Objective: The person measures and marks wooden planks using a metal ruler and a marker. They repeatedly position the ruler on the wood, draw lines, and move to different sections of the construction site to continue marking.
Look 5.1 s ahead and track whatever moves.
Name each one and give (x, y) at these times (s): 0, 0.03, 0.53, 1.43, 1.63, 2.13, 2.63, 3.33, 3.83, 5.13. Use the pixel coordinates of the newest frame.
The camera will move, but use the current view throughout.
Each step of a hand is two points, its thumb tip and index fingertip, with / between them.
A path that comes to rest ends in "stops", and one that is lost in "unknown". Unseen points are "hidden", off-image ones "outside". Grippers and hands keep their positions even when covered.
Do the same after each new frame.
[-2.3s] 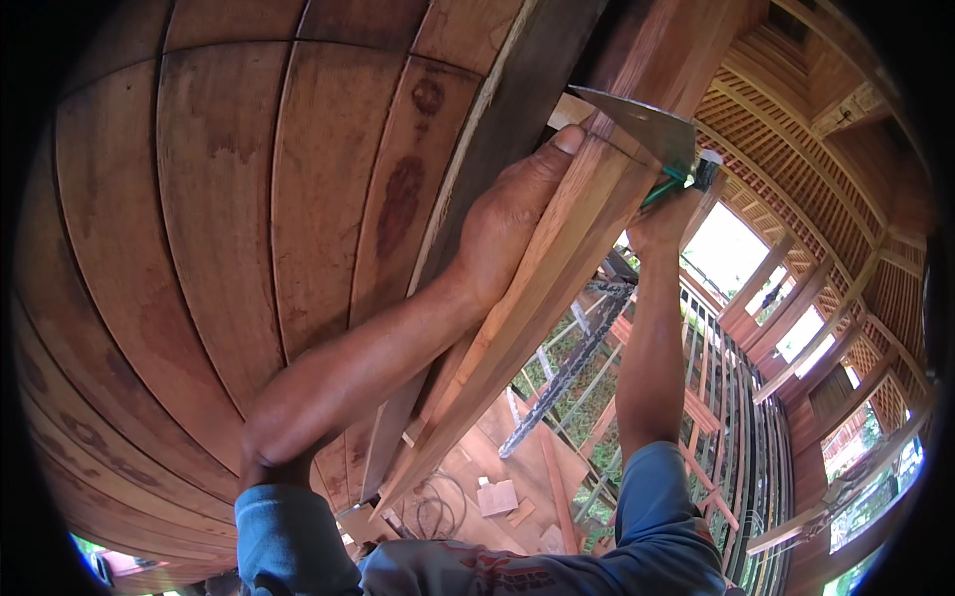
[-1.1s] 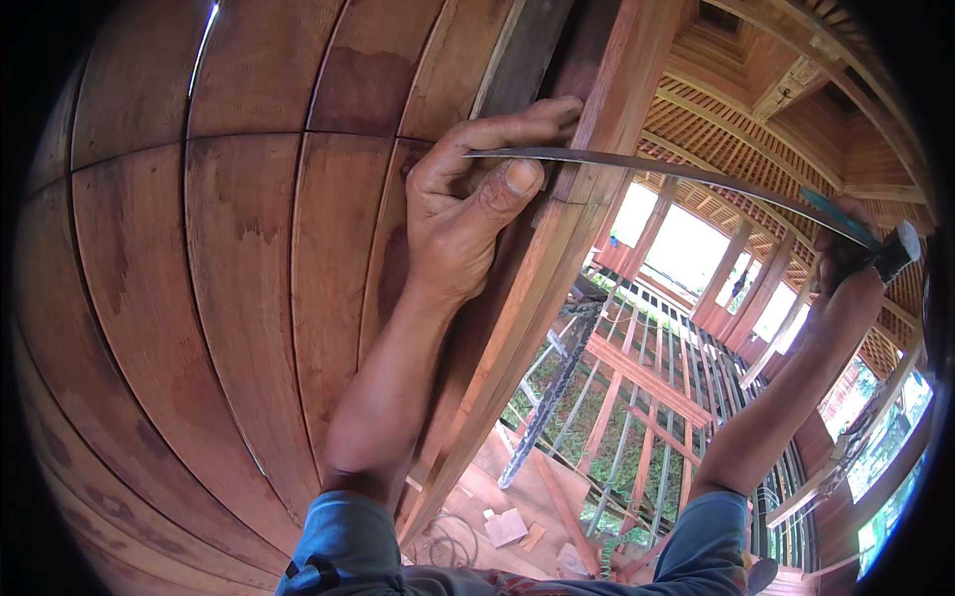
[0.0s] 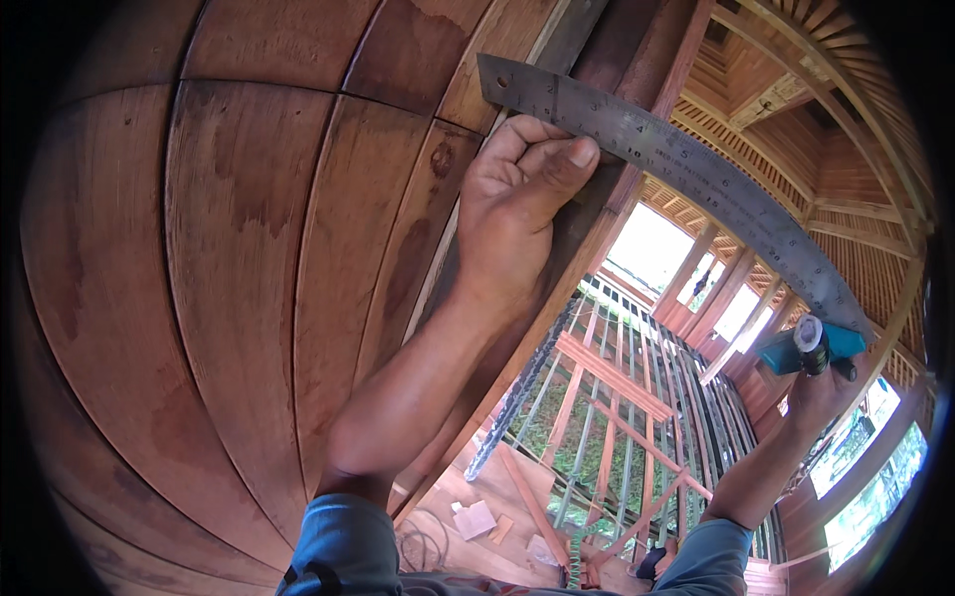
metal try square with teal handle: (716, 186) (716, 186) (720, 172) (717, 177) (716, 172) (713, 177) (713, 194) (710, 194) (709, 181) (796, 436)
dark green marker with white end: (812, 346) (812, 345) (816, 336) (815, 326) (817, 327) (810, 334) (804, 362) (807, 372) (809, 336) hidden
left hand: (583, 145)/(576, 129) (585, 149)/(576, 130) (596, 165)/(594, 136) (603, 170)/(600, 169) (601, 170)/(598, 170) (599, 168)/(599, 168) (572, 191)/(577, 168) (577, 218)/(580, 187) (575, 215)/(578, 189) (519, 233)/(521, 203)
right hand: (810, 337)/(826, 316) (812, 338)/(826, 316) (814, 329)/(824, 318) (814, 316)/(822, 310) (817, 318)/(823, 310) (805, 327)/(822, 312) (792, 356)/(819, 326) (804, 373)/(833, 334) (804, 329)/(831, 306) (823, 435)/(830, 403)

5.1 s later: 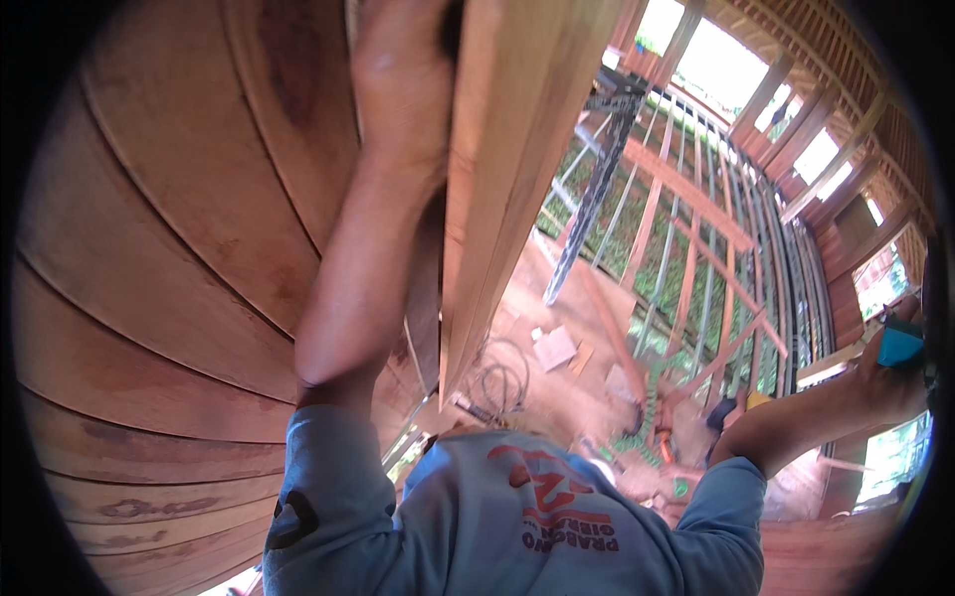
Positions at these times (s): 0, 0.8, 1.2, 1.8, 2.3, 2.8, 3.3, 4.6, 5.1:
metal try square with teal handle: (900, 343) (610, 349) (557, 379) (549, 401) (498, 442) (464, 438) (456, 420) stops
dark green marker with white end: hidden (647, 371) (595, 372) (548, 385) (546, 446) (574, 417) stops
left hand: outside (392, 257)/(376, 199) (381, 262)/(362, 248) (434, 444)/(437, 436) (508, 437)/(510, 437) (463, 440)/(474, 439) (455, 420)/(467, 420) (459, 417)/(452, 424) (457, 415)/(454, 419)

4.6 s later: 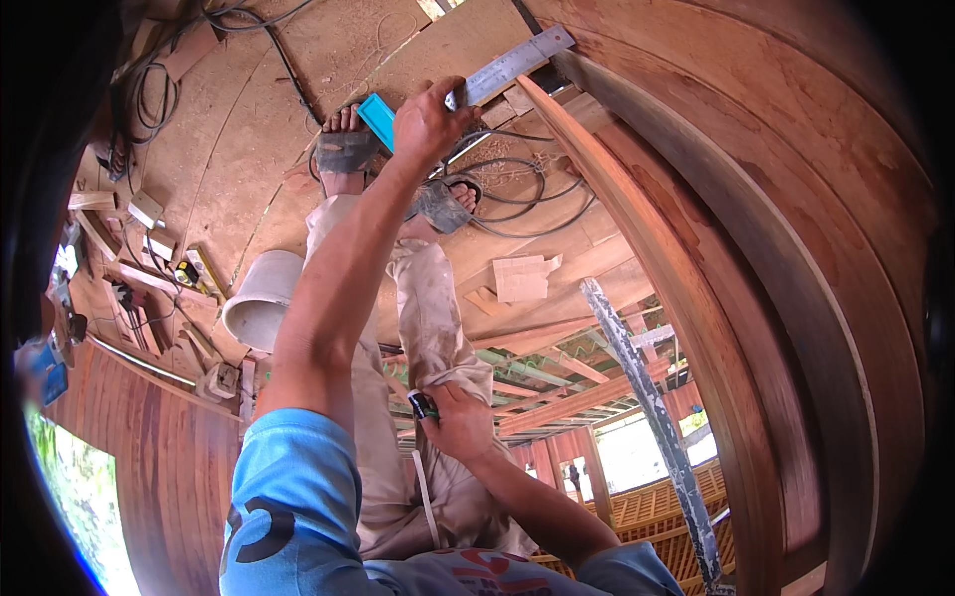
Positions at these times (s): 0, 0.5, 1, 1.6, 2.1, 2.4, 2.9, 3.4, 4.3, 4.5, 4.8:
metal try square with teal handle: (475, 89) (489, 95) (496, 97) (496, 98) (354, 122) (276, 186) (270, 444) (275, 473) (337, 472) (361, 466) (389, 465)
dark green marker with white end: (422, 405) (420, 405) (419, 405) (416, 403) (434, 380) (453, 376) (533, 395) (454, 433) (253, 435) (209, 425) (199, 392)
left hand: (479, 111)/(461, 85) (488, 116)/(475, 96) (493, 117)/(485, 104) (492, 116)/(484, 101) (351, 158)/(370, 171) (284, 248)/(311, 241) (306, 474)/(264, 439) (305, 495)/(289, 467) (356, 485)/(367, 468) (383, 481)/(395, 459) (409, 477)/(426, 457)
right hand: (428, 411)/(429, 392) (425, 411)/(425, 391) (422, 411)/(422, 391) (422, 410)/(420, 388) (438, 385)/(440, 370) (453, 386)/(457, 365) (533, 408)/(537, 389) (452, 451)/(457, 419) (270, 463)/(277, 419) (219, 449)/(228, 409) (201, 415)/(202, 375)

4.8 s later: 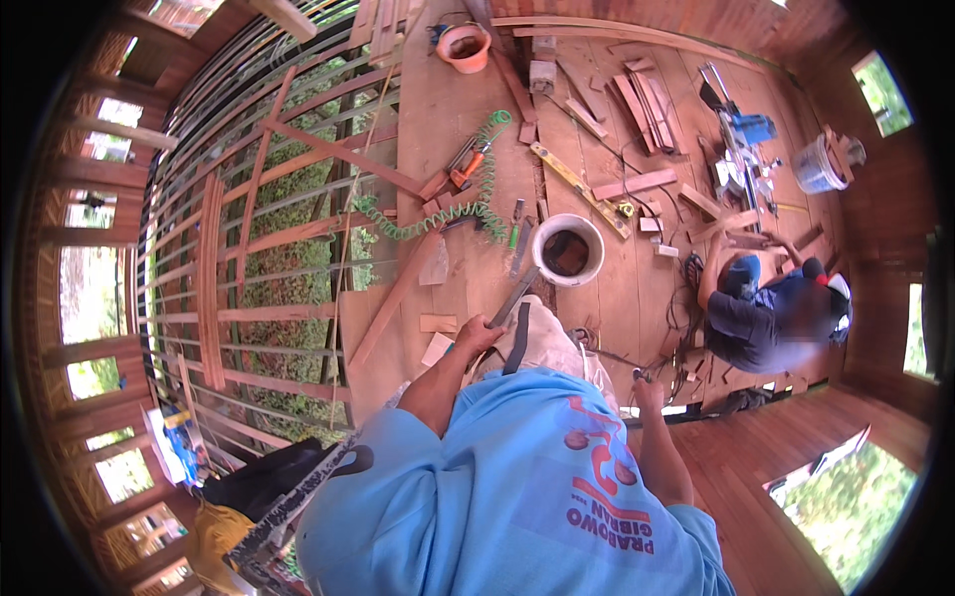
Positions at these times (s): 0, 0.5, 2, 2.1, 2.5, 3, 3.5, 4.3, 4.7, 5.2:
metal try square with teal handle: (506, 308) (461, 321) (483, 419) (482, 418) (462, 425) (504, 423) (539, 420) (522, 415) (534, 403) (547, 406)
dark green marker with white end: (640, 374) (615, 315) (540, 270) (537, 272) (525, 282) (525, 259) (499, 252) (463, 297) (442, 323) hidden
left hand: (507, 331)/(490, 330) (470, 339)/(461, 343) (502, 405)/(507, 413) (505, 409)/(509, 417) (481, 416)/(484, 422) (525, 409)/(530, 415) (549, 401)/(553, 405) (531, 395)/(538, 403) (541, 384)/(549, 387) (559, 383)/(568, 391)
right hand: (641, 381)/(639, 383) (613, 315)/(614, 324) (542, 269)/(544, 261) (538, 273)/(538, 264) (526, 289)/(531, 279) (522, 264)/(526, 252) (498, 255)/(502, 248) (438, 240)/(434, 239) (447, 328)/(448, 321) (477, 292)/(473, 286)

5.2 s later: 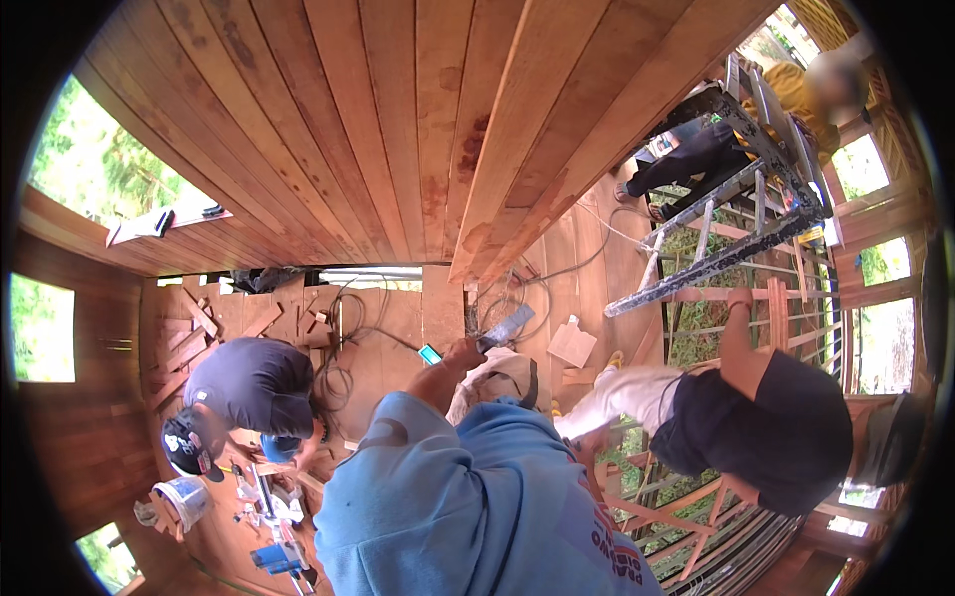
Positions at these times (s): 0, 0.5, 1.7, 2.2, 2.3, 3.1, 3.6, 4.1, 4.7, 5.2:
metal try square with teal handle: (497, 332) (495, 333) (516, 340) (514, 338) (515, 338) (525, 316) (570, 311) (611, 315) (626, 303) (637, 321)
dark green marker with white end: hidden hidden (539, 471) (535, 465) (534, 465) (526, 461) (499, 457) (569, 428) (575, 420) (552, 439)
left hand: (488, 360)/(474, 345) (485, 360)/(475, 346) (503, 363)/(497, 347) (498, 364)/(494, 347) (497, 362)/(492, 345) (510, 340)/(503, 329) (554, 321)/(556, 307) (602, 314)/(595, 307) (623, 297)/(605, 295) (633, 314)/(618, 304)
right hand: (564, 446)/(565, 448) (555, 444)/(550, 454) (540, 473)/(533, 474) (533, 468)/(527, 469) (532, 469)/(525, 470) (528, 456)/(520, 464) (496, 457)/(497, 462) (573, 425)/(560, 428) (582, 414)/(567, 424) (556, 436)/(543, 441)

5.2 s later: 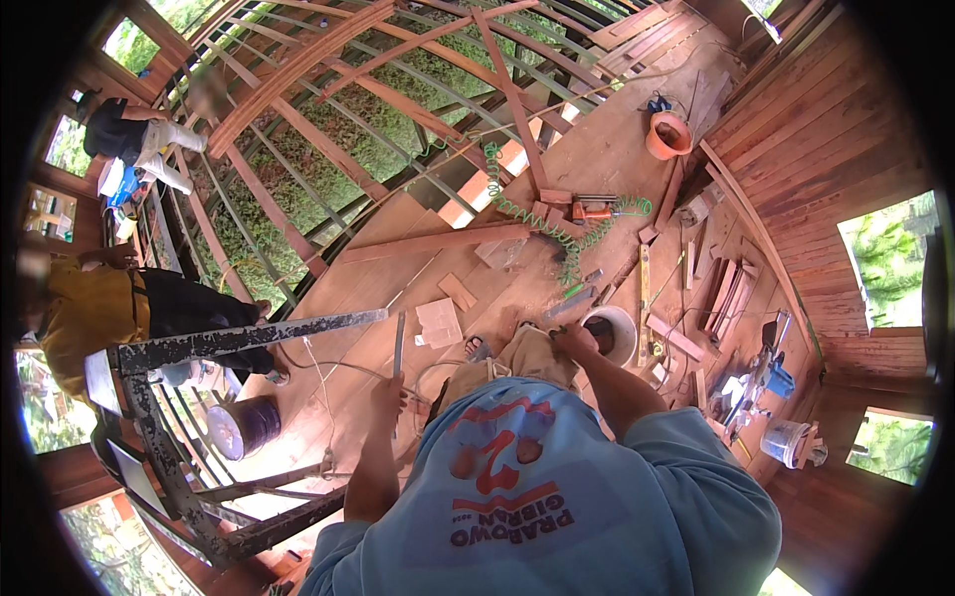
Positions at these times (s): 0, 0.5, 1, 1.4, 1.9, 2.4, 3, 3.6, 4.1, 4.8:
metal try square with teal handle: (398, 358) (389, 301) (468, 257) (473, 277) (426, 254) (422, 247) (419, 237) (399, 247) (423, 244) (443, 242)
dark green marker with white end: (557, 331) (563, 327) (576, 340) (538, 369) (499, 325) (513, 387) hidden hidden hidden hidden
left hand: (400, 374)/(403, 387) (384, 293)/(405, 300) (473, 275)/(462, 287) (468, 292)/(451, 301) (417, 270)/(402, 275) (414, 263)/(402, 272) (416, 250)/(406, 257) (394, 259)/(382, 271) (423, 243)/(407, 246) (435, 253)/(412, 258)
right hand: (553, 334)/(562, 333) (558, 327)/(568, 331) (574, 335)/(578, 347) (539, 369)/(542, 373) (503, 325)/(516, 335) (510, 390)/(509, 392) (493, 310)/(497, 311) (485, 319)/(489, 321) (482, 317)/(485, 319) (495, 327)/(497, 328)

